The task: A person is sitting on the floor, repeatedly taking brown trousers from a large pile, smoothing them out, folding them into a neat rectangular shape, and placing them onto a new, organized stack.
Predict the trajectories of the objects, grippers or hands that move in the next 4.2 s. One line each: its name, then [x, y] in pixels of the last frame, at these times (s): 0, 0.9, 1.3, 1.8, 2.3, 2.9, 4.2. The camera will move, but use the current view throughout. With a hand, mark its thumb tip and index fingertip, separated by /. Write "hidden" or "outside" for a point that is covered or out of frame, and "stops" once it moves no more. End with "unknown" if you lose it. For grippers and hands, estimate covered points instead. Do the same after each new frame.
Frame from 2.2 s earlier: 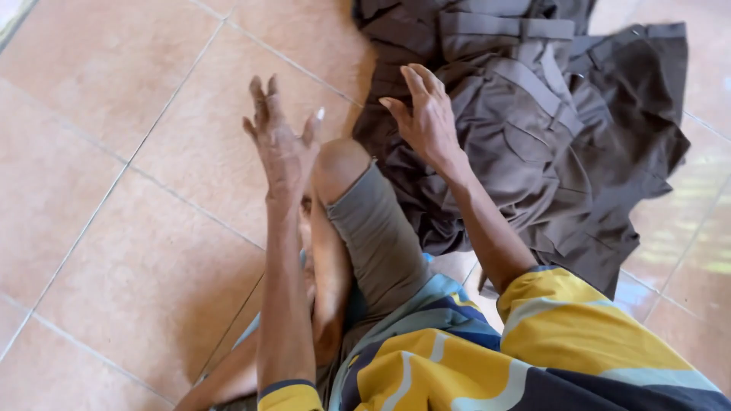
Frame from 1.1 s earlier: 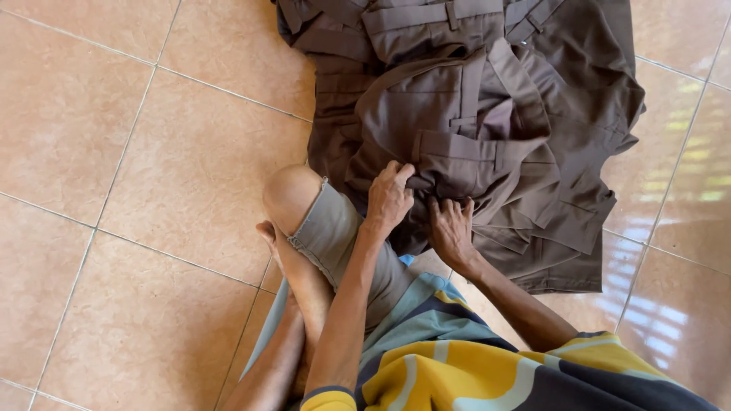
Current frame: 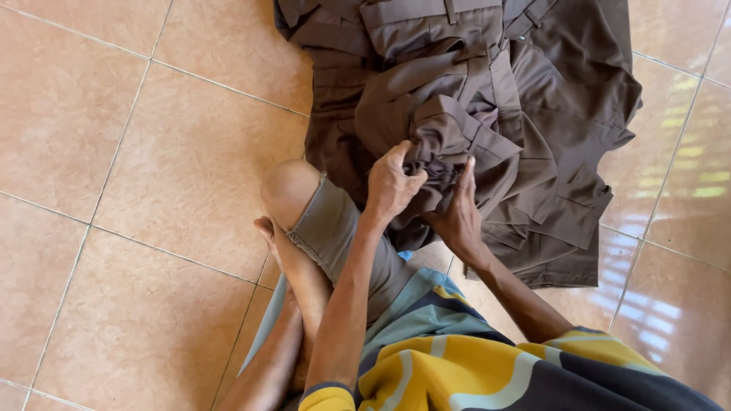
brown trousers: [443, 143] [266, 173] [49, 327] [117, 354] [180, 332] [173, 335] [162, 321]
left hand: [421, 172]/[417, 150] [225, 183]/[208, 175] [56, 322]/[25, 344] outside [170, 374]/[181, 374] [176, 332]/[185, 327] [213, 328]/[196, 325]
right hand: [417, 211]/[473, 154] [220, 166]/[230, 118] [35, 275]/[8, 235] [108, 369]/[54, 383] [238, 310]/[187, 290] [209, 304]/[203, 294] [242, 251]/[209, 234]

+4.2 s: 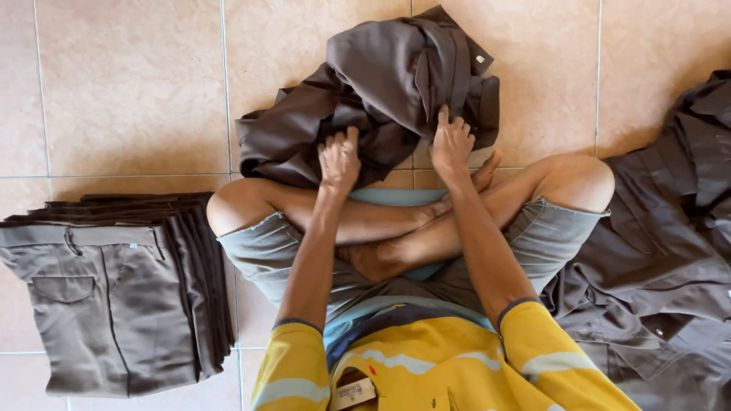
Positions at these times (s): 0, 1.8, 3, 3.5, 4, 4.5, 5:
brown trousers: [368, 103] [341, 113] [307, 114] [312, 124] [301, 122] [330, 110] [329, 115]
left hand: [353, 147]/[353, 130] [340, 178]/[335, 168] [332, 117]/[335, 113] [213, 81]/[230, 88] [174, 78]/[173, 81] [315, 52]/[308, 34] [422, 102]/[425, 87]
right hand: [435, 145]/[446, 108] [477, 103]/[476, 119] [405, 126]/[387, 115] [431, 158]/[402, 127] [406, 164]/[396, 143] [428, 136]/[444, 156] [440, 149]/[440, 130]

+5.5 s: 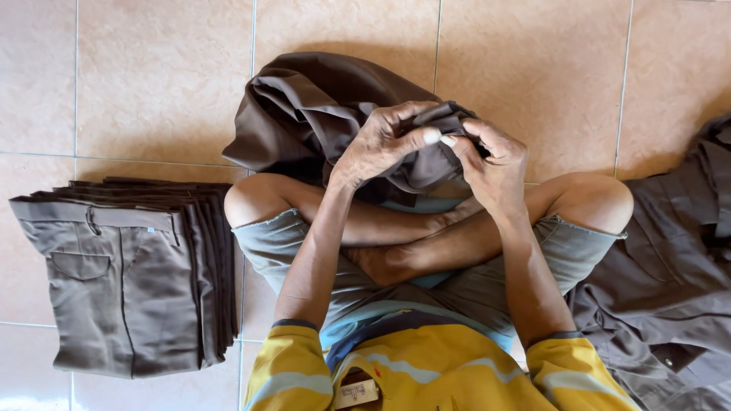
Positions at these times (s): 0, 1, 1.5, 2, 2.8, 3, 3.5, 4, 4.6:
brown trousers: [343, 114] [374, 115] [425, 83] [406, 97] [410, 105] [405, 108] [408, 106] [396, 109] [397, 110]
left hand: [441, 127]/[449, 104] [464, 66]/[443, 56] [306, 78]/[314, 90] [226, 99]/[233, 112] [235, 125]/[241, 129] [233, 124]/[243, 132] [234, 123]/[244, 131] [231, 123]/[236, 132] [233, 124]/[236, 132]
right hand: [453, 134]/[456, 127] [386, 160]/[378, 150] [451, 140]/[456, 127] [469, 145]/[477, 144] [508, 114]/[514, 116] [546, 122]/[560, 114] [463, 94]/[454, 96] [462, 173]/[463, 167] [447, 151]/[445, 148]

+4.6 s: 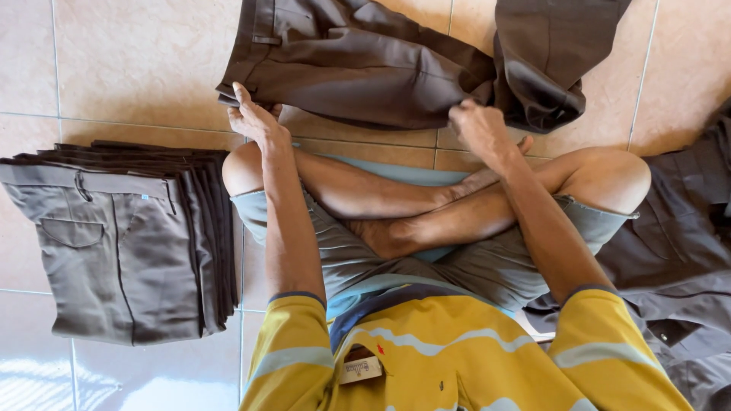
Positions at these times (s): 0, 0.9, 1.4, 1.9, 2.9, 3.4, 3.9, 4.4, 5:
brown trousers: [411, 78] [412, 72] [416, 89] outside [405, 51] [391, 61] [380, 59] [381, 59] [370, 46]
left hand: [235, 87]/[238, 96] [236, 87]/[245, 96] [254, 61]/[258, 62] outside [314, 88]/[304, 97] [279, 96]/[271, 106] [286, 98]/[279, 108] [280, 98]/[273, 107] [285, 81]/[274, 96]
right hand: [461, 124]/[459, 120] [476, 108]/[476, 107] [530, 101]/[524, 84] outside [431, 113]/[429, 96] [451, 126]/[451, 131] [422, 67]/[404, 44] [454, 82]/[457, 61] [529, 58]/[534, 23]

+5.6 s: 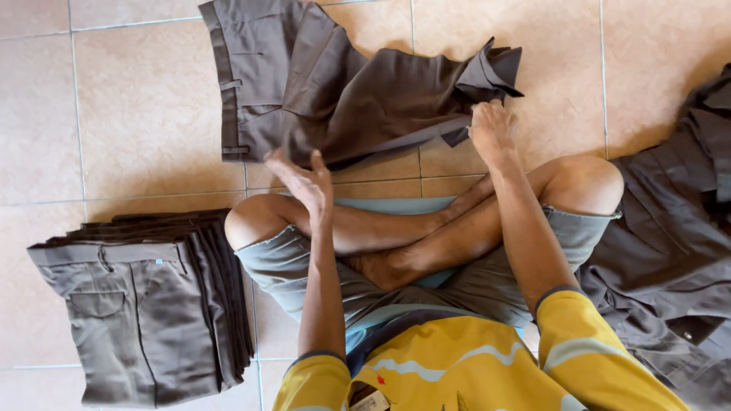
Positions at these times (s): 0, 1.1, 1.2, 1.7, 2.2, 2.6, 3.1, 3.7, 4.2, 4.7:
brown trousers: [360, 100] [353, 105] [346, 103] [320, 110] [317, 115] [311, 113] [313, 118] [312, 116] [320, 116] [313, 108]
left hand: [317, 155]/[284, 150] [392, 153]/[382, 122] [373, 154]/[355, 125] [338, 161]/[301, 130] [341, 158]/[300, 133] [332, 158]/[294, 136] [199, 128]/[178, 161] [288, 112]/[285, 99] [387, 177]/[396, 164] [306, 148]/[308, 141]
right hand: [473, 127]/[473, 116] [444, 134]/[454, 130] [445, 132]/[450, 127] [461, 136]/[468, 139] [425, 154]/[446, 154] [419, 140]/[432, 109] [414, 138]/[432, 109] [414, 137]/[434, 108] [410, 134]/[441, 103] [459, 68]/[462, 68]

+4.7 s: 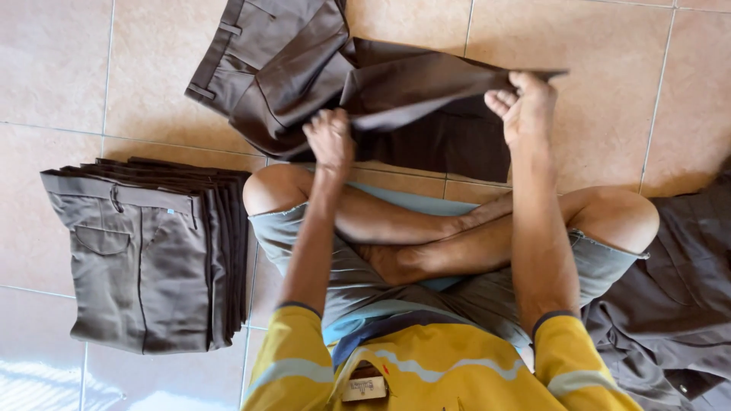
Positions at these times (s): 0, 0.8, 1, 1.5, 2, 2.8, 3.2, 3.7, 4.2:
brown trousers: [354, 86] [353, 96] [357, 90] [356, 91] [362, 91] [362, 91] [349, 89] [383, 90] [399, 94]
left hand: [337, 125]/[340, 119] [315, 132]/[319, 124] [321, 144]/[322, 128] [342, 161]/[337, 130] [373, 168]/[362, 130] [371, 168]/[359, 130] [373, 168]/[362, 130] [387, 155]/[373, 131] [381, 160]/[373, 141]
right hand: [512, 74]/[515, 75] [492, 124]/[501, 134] [497, 144]/[504, 143] [497, 143]/[513, 139] [524, 128]/[533, 129] [524, 126]/[532, 124] [489, 110]/[499, 113] [564, 116]/[584, 109] [556, 135]/[569, 125]

